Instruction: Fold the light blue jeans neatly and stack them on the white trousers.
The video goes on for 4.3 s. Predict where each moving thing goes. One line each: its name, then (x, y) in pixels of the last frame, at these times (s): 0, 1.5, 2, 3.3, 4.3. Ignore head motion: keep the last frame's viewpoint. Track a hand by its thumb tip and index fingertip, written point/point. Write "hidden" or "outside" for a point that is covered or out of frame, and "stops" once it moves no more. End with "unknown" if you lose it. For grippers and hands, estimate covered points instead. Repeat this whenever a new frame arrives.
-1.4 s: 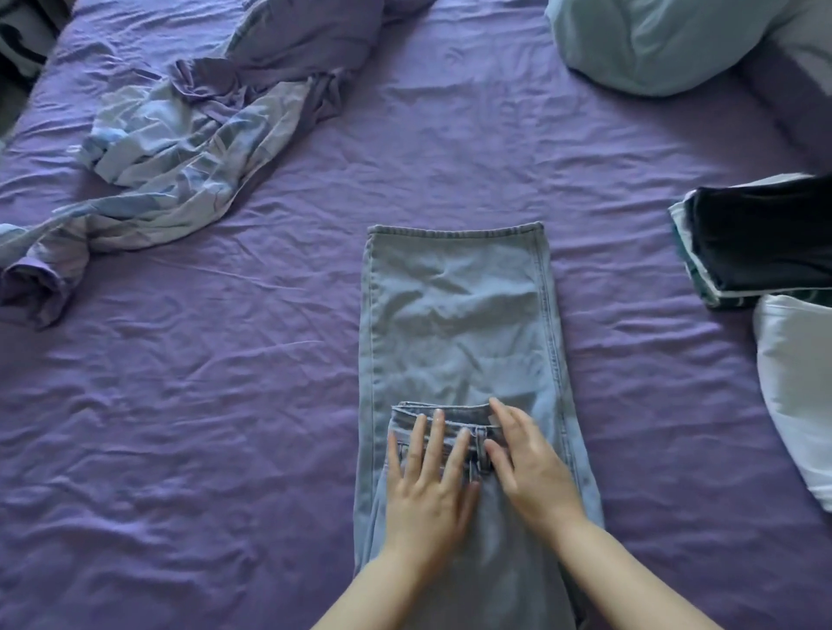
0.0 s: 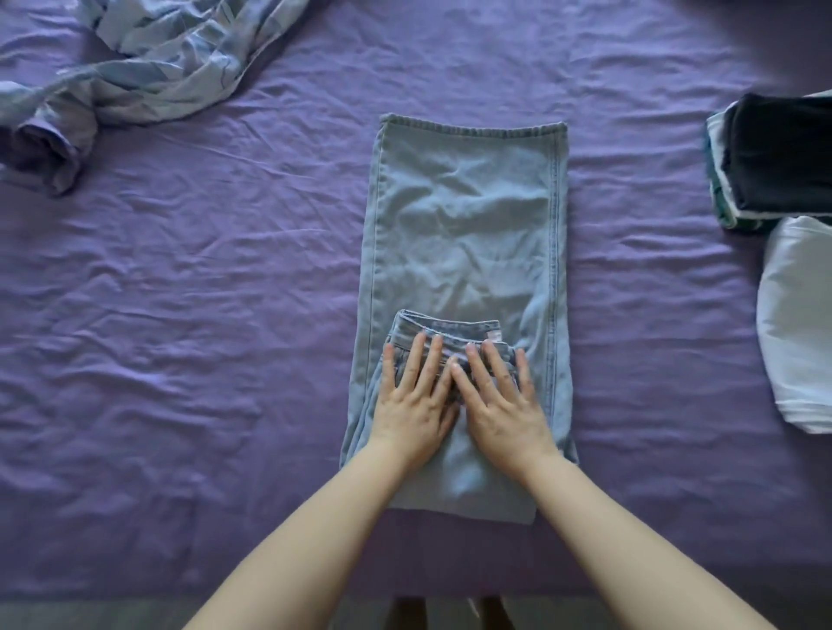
light blue jeans: (463, 318) (473, 255) (477, 247) (477, 273) (538, 328)
left hand: (451, 405)/(441, 367) (466, 284)/(443, 269) (405, 120)/(432, 105) (469, 161)/(451, 142) (526, 286)/(483, 268)
right hand: (473, 401)/(463, 359) (537, 323)/(491, 244) (518, 133)/(524, 123) (473, 144)/(489, 133) (650, 302)/(666, 320)

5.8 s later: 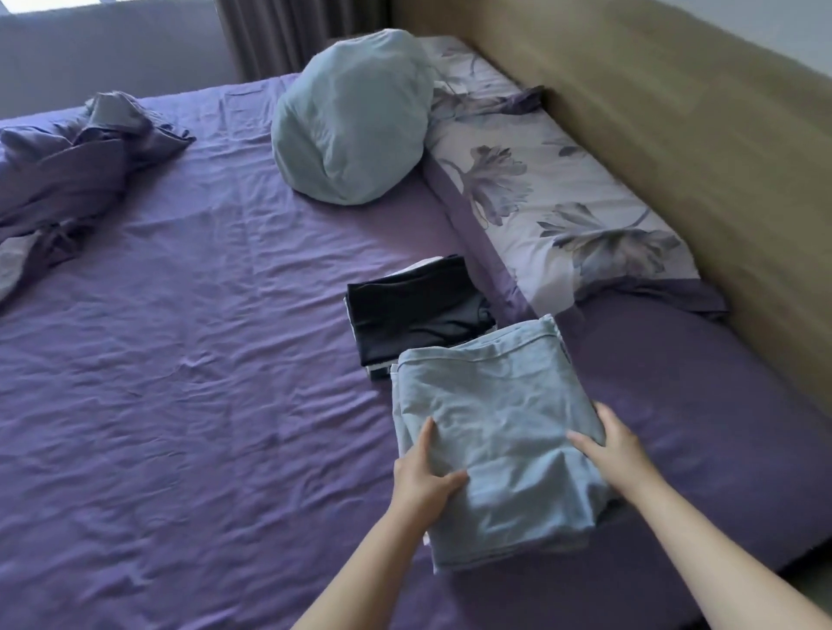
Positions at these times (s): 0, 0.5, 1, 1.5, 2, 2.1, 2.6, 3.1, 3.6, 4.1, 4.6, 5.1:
light blue jeans: (497, 439) (498, 467) (483, 471) (483, 471) (483, 471) (483, 471) (483, 471) (483, 471) (483, 471) (483, 471) (470, 374) (478, 360)
folded white trousers: (400, 421) (400, 421) (400, 421) (400, 421) (400, 421) (400, 421) (400, 421) (400, 421) (400, 421) (400, 421) (397, 389) (418, 373)
black-topped pile of folded clothes: (416, 312) (416, 312) (416, 312) (416, 312) (420, 323) (419, 323) (419, 322) (419, 282) (482, 334) (493, 445) (501, 446) (519, 434)
left hand: (472, 475)/(432, 418) (522, 455)/(492, 411) (507, 440)/(482, 405) (427, 319)/(407, 302) (383, 307)/(353, 295) (384, 306)/(354, 292) (383, 306)/(354, 288) (379, 263)/(347, 241) (435, 305)/(397, 277) (448, 429)/(393, 399) (458, 420)/(421, 413) (464, 383)/(456, 399)
right hand: (568, 435)/(577, 406) (521, 428)/(519, 398) (510, 410)/(516, 391) (460, 298)/(466, 269) (450, 297)/(466, 275) (449, 299)/(463, 276) (449, 299)/(460, 275) (454, 254)/(466, 226) (533, 301)/(549, 266) (544, 412)/(574, 378) (540, 409)/(561, 387) (577, 395)/(586, 375)

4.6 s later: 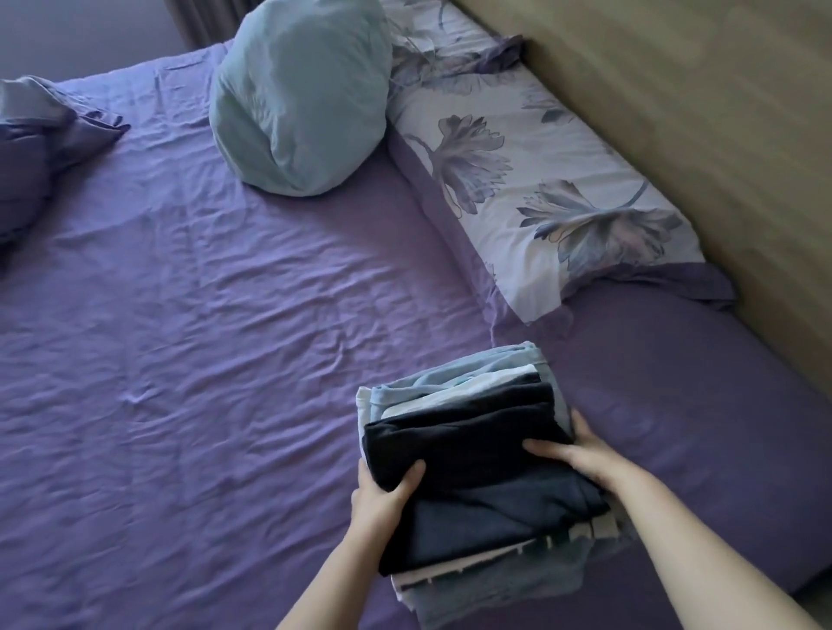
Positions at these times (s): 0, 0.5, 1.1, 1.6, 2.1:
light blue jeans: (455, 370) (460, 362) (586, 337) (617, 333) (617, 333)
folded white trousers: (363, 416) (380, 404) (530, 378) (564, 378) (564, 378)
black-topped pile of folded clothes: (481, 474) (500, 464) (637, 438) (626, 427) (626, 427)
left hand: (426, 462)/(389, 446) (427, 425)/(423, 435) (572, 395)/(554, 411) (671, 449)/(646, 405) (662, 434)/(614, 392)
right hand: (520, 446)/(547, 405) (562, 427)/(574, 395) (711, 389)/(716, 365) (674, 427)/(657, 387) (635, 409)/(623, 363)

